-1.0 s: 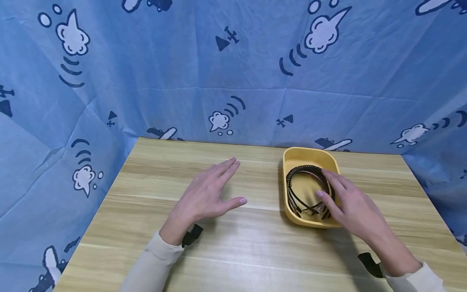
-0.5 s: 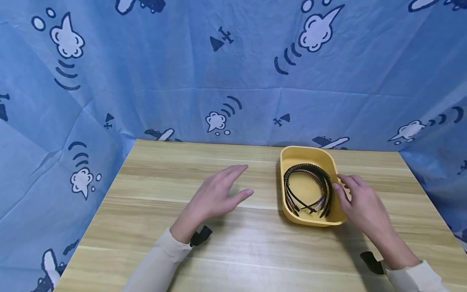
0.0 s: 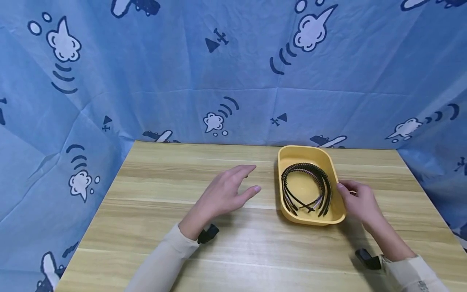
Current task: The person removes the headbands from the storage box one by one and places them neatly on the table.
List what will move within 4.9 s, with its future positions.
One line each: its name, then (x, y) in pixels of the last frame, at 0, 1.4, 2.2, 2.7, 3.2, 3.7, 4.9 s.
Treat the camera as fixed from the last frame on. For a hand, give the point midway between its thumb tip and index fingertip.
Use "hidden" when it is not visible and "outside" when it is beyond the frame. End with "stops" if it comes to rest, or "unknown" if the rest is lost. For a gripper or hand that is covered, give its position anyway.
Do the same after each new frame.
left hand: (266, 177) (294, 172) (305, 170) (308, 169) (306, 172) stops
right hand: (345, 182) (334, 190) (330, 191) stops

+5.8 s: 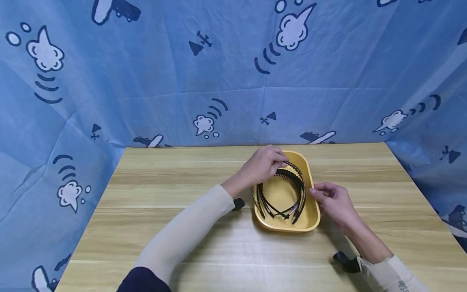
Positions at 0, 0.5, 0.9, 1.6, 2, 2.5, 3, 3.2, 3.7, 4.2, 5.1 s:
thin black wavy headband: (287, 162) (280, 161) (270, 160) (256, 158) (248, 158) (237, 155) (232, 156) (231, 157) (232, 158) (233, 160) (235, 162)
left hand: (296, 164) (289, 163) (279, 161) (266, 159) (258, 159) (247, 155) (242, 157) (241, 157) (241, 158) (243, 159) (244, 161)

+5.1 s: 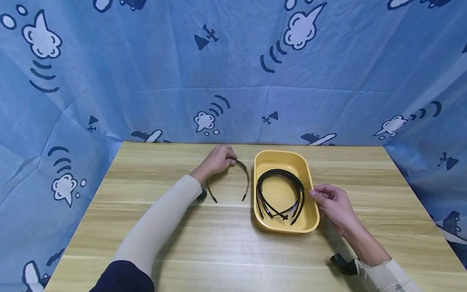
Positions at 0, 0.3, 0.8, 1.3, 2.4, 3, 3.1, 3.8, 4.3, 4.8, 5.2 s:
left hand: (244, 160) (244, 161) (244, 162) (244, 162) (246, 157) (255, 154) (257, 153) (270, 156) (281, 161) (289, 165) (293, 168)

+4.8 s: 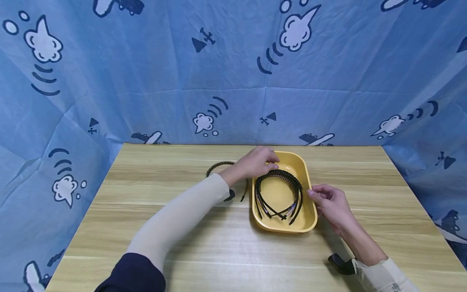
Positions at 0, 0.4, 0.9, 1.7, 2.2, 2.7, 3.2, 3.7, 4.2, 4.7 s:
black braided-pattern headband: hidden hidden hidden (287, 172) (287, 172) (287, 169) (287, 167) (285, 162) (279, 158) (272, 155)
left hand: (286, 165) (291, 168) (293, 170) (295, 174) (295, 174) (296, 171) (296, 168) (295, 164) (288, 159) (283, 157)

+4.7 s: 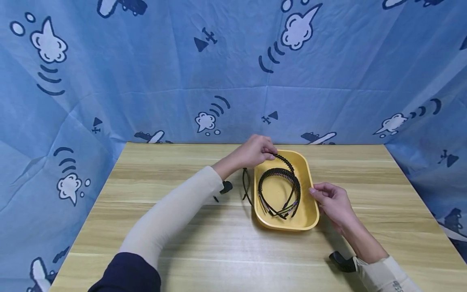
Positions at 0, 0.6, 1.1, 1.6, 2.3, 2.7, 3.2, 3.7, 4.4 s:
black braided-pattern headband: (274, 154) (260, 154) (250, 152) (240, 150) (231, 148) (220, 151) (210, 154) (201, 154) (193, 154)
left hand: (284, 156) (271, 155) (260, 154) (250, 152) (241, 150) (230, 153) (220, 155) (212, 155) (202, 155)

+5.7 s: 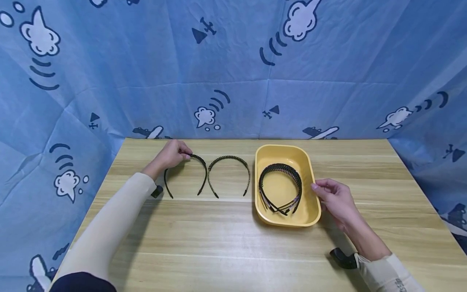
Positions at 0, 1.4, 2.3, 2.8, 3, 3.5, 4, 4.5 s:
left hand: (199, 155) (200, 157) (202, 156) (211, 152) (217, 149) (231, 147) (242, 148) (257, 151)

